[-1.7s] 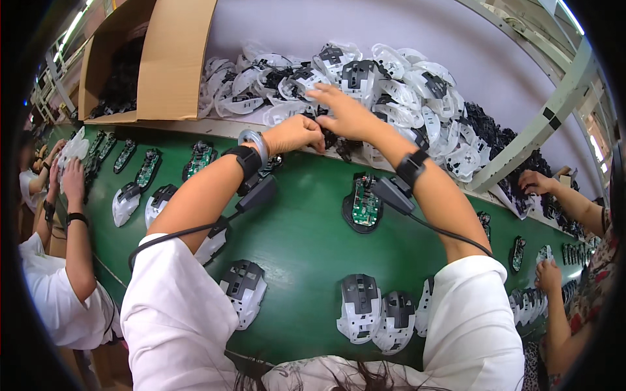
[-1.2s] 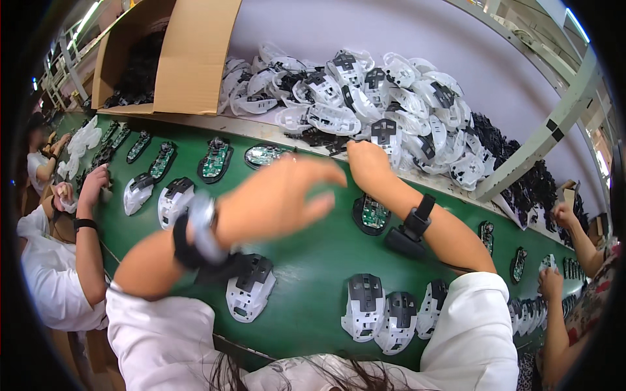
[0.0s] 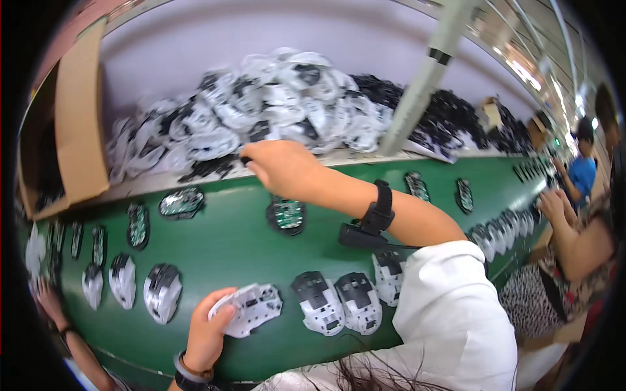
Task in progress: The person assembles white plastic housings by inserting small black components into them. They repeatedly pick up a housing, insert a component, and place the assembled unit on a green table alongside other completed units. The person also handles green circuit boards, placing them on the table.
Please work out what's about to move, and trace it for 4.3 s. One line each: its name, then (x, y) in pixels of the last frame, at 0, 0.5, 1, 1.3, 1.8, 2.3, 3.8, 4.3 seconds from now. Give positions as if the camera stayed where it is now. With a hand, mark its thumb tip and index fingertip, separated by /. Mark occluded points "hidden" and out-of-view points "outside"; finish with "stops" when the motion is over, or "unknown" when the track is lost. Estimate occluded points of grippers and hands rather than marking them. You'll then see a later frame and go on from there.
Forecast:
white mouse housing with black top: (249, 309) (243, 300) (218, 308) (217, 309) (243, 289) (248, 287) stops
white mouse housing with black top: (162, 291) (162, 291) (162, 291) (162, 291) (162, 291) (162, 291) (162, 291) (175, 279)
white mouse housing with black top: (122, 281) (122, 281) (122, 281) (122, 281) (122, 281) (122, 281) (122, 281) (142, 276)
handful of black plastic inserts: hidden hidden (468, 127) (457, 123) (469, 123) (482, 130) (176, 166) (176, 166)
left hand: (232, 309)/(234, 292) (223, 303)/(217, 289) (204, 313)/(201, 307) (194, 309)/(184, 295) (220, 296)/(211, 276) (213, 189)/(193, 185) (174, 306)/(165, 279) (184, 310)/(188, 292)
right hand: (253, 168)/(248, 156) (425, 137)/(430, 131) (452, 134)/(472, 131) (445, 129)/(458, 117) (465, 122)/(470, 120) (479, 129)/(478, 123) (189, 155)/(184, 135) (198, 191)/(189, 184)

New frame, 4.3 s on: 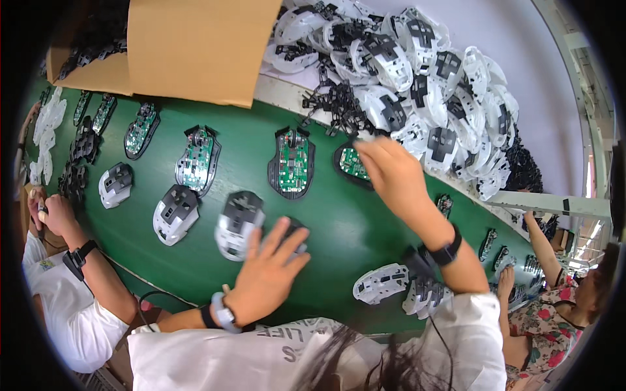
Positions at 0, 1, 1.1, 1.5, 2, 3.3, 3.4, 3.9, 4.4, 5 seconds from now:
white mouse housing with black top: (381, 283) (377, 288) (378, 272) (333, 281) (326, 292) (294, 288) (295, 290) (381, 337) stops
white mouse housing with black top: (291, 239) (262, 252) (262, 252) (262, 252) (262, 252) (262, 252) (262, 252) (262, 252) (275, 274) (277, 297)
white mouse housing with black top: (240, 225) (225, 231) stops
small black plastic insert: hidden (412, 224) (407, 269) (337, 273) (337, 285) hidden hidden hidden hidden hidden
small black plastic insert: hidden hidden hidden hidden hidden hidden hidden hidden (327, 109) (284, 275)
left hand: (290, 273)/(304, 258) (363, 279)/(376, 253) (366, 268)/(370, 246) (329, 277)/(341, 231) (324, 292)/(338, 240) (307, 280)/(313, 261) (306, 284)/(317, 268) (333, 298)/(360, 276) (277, 281)/(281, 258) (284, 300)/(281, 244)
right hand: (366, 157)/(361, 145) (434, 231)/(437, 220) (424, 273)/(427, 266) (356, 275)/(358, 273) (357, 286)/(360, 288) (311, 293)/(308, 289) (314, 295)/(308, 293) (373, 207)/(364, 199) (338, 118)/(338, 114) (302, 278)/(302, 277)

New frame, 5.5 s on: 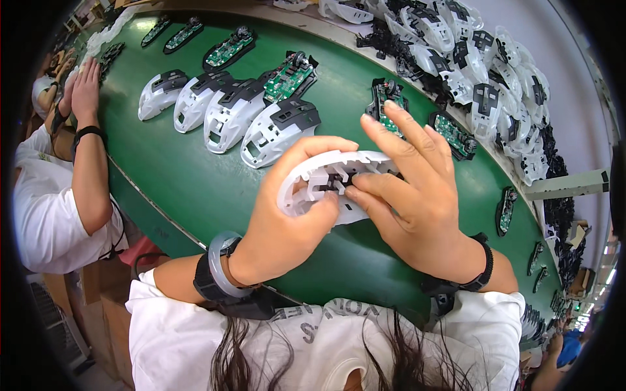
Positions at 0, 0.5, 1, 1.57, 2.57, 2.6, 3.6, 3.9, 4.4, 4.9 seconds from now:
white mouse housing with black top: (335, 186) (339, 194) (332, 213) (417, 312) stops
white mouse housing with black top: (280, 132) (280, 132) (280, 132) (299, 135) (330, 168) (329, 169) (322, 180) (306, 187) (388, 239) (388, 270)
white mouse housing with black top: (234, 115) (234, 115) (234, 115) (234, 115) (234, 115) (234, 115) (234, 115) (234, 115) (234, 115) (245, 138)
small black plastic insert: hidden hidden hidden hidden (337, 165) (336, 166) (326, 178) hidden hidden hidden
left hand: (331, 201)/(349, 147) (323, 201)/(344, 158) (327, 206)/(346, 181) (310, 188)/(335, 137) (331, 186)/(328, 127) (330, 187)/(327, 130) (305, 182)/(328, 145) (319, 182)/(327, 151) (348, 292)/(394, 275) (230, 174)/(246, 120)
right hand: (363, 192)/(374, 184) (359, 201)/(369, 160) (366, 240)/(365, 223) (394, 60)/(392, 56) (368, 177)/(368, 160) (368, 179)/(367, 162) (343, 189)/(350, 129) (329, 212)/(309, 197) (451, 118)/(449, 107) (452, 114)/(440, 96)

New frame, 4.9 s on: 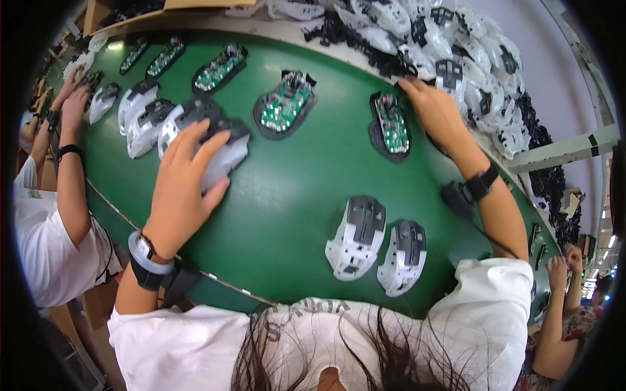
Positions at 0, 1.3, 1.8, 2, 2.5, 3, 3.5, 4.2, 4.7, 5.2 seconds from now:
white mouse housing with black top: (223, 152) (277, 163) (277, 158) (274, 163) (257, 171) (249, 170) (242, 171) (222, 168) (233, 184) (306, 261)
small black plastic insert: hidden (382, 22) (295, 165) (294, 164) (281, 170) (274, 169) (269, 174) (244, 171) hidden hidden
white mouse housing shell: hidden (438, 112) (438, 112) (438, 112) (438, 112) (438, 112) (438, 112) (438, 112) (438, 112) (446, 22)
left hand: (216, 183)/(222, 135) (275, 165)/(288, 132) (268, 148)/(289, 120) (265, 151)/(287, 124) (268, 183)/(277, 134) (258, 186)/(268, 134) (247, 185)/(260, 142) (239, 187)/(249, 144) (232, 202)/(246, 167) (211, 181)/(219, 111)
right hand: (419, 99)/(406, 83) (388, 20)/(378, 17) (317, 173)/(320, 158) (320, 177)/(321, 160) (302, 188)/(316, 134) (312, 188)/(306, 170) (280, 208)/(293, 143) (266, 188)/(237, 154) (340, 238)/(327, 191) (470, 50)/(461, 28)

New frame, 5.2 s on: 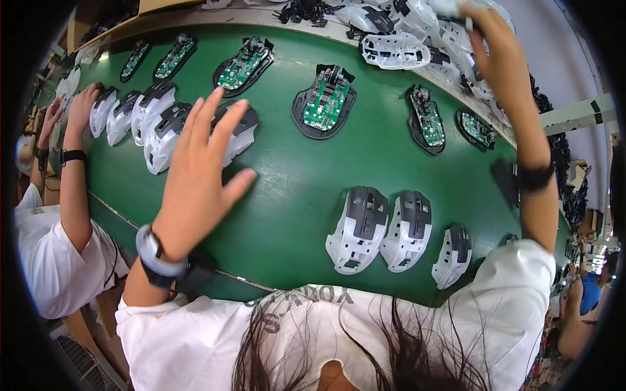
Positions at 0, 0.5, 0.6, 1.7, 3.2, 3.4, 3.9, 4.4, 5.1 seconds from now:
white mouse housing with black top: (233, 135) (189, 137) (218, 131) (250, 137) (216, 147) (215, 155) (207, 149) (199, 187) (282, 218)
white mouse housing shell: (395, 51) (395, 51) (395, 51) (395, 51) (395, 51) (395, 51) (395, 51) (395, 51) outside
white mouse housing shell: (450, 8) outside outside hidden hidden hidden hidden hidden hidden
left hand: (241, 176)/(245, 108) (187, 142)/(192, 108) (170, 110)/(225, 98) (230, 132)/(249, 107) (216, 160)/(208, 111) (217, 164)/(216, 120) (212, 165)/(215, 114) (212, 194)/(222, 157) (244, 206)/(263, 157)
right hand: (472, 32)/(464, 12) outside (365, 1)/outside (282, 11)/(284, 12) (267, 157)/(253, 144) (264, 164)/(255, 144) (248, 154)/(218, 97) (260, 213)/(227, 198) outside

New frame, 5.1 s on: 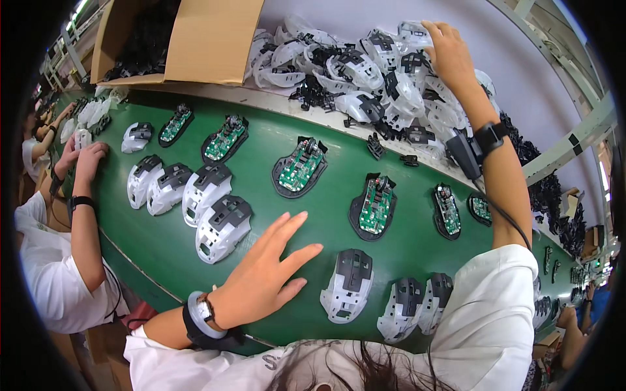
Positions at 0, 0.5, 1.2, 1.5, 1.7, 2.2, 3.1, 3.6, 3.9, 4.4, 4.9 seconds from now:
white mouse housing with black top: (223, 228) (223, 228) (223, 228) (223, 228) (223, 228) (223, 228) (223, 228) (232, 238) (208, 228) (251, 222) (275, 258)
small black plastic insert: hidden hidden hidden hidden hidden hidden hidden (308, 92) (336, 103) (320, 158) (272, 207)
left hand: (300, 283)/(320, 248) (265, 275)/(278, 243) (235, 271)/(242, 250) (227, 259)/(240, 240) (337, 178)/(346, 154) (363, 143)/(370, 129) (256, 248)/(258, 199) (248, 285)/(238, 238) (178, 215)/(211, 194) (229, 221)/(254, 189) (264, 247)/(287, 234)
right hand: (428, 38)/(427, 26) (370, 156)/(375, 128) (422, 109)/(419, 97) (467, 95)/(476, 87) (394, 163)/(412, 146) (367, 148)/(369, 132) (316, 112)/(308, 110) (311, 94)/(311, 88) (345, 102)/(345, 99) (329, 163)/(332, 160) (288, 213)/(286, 202)

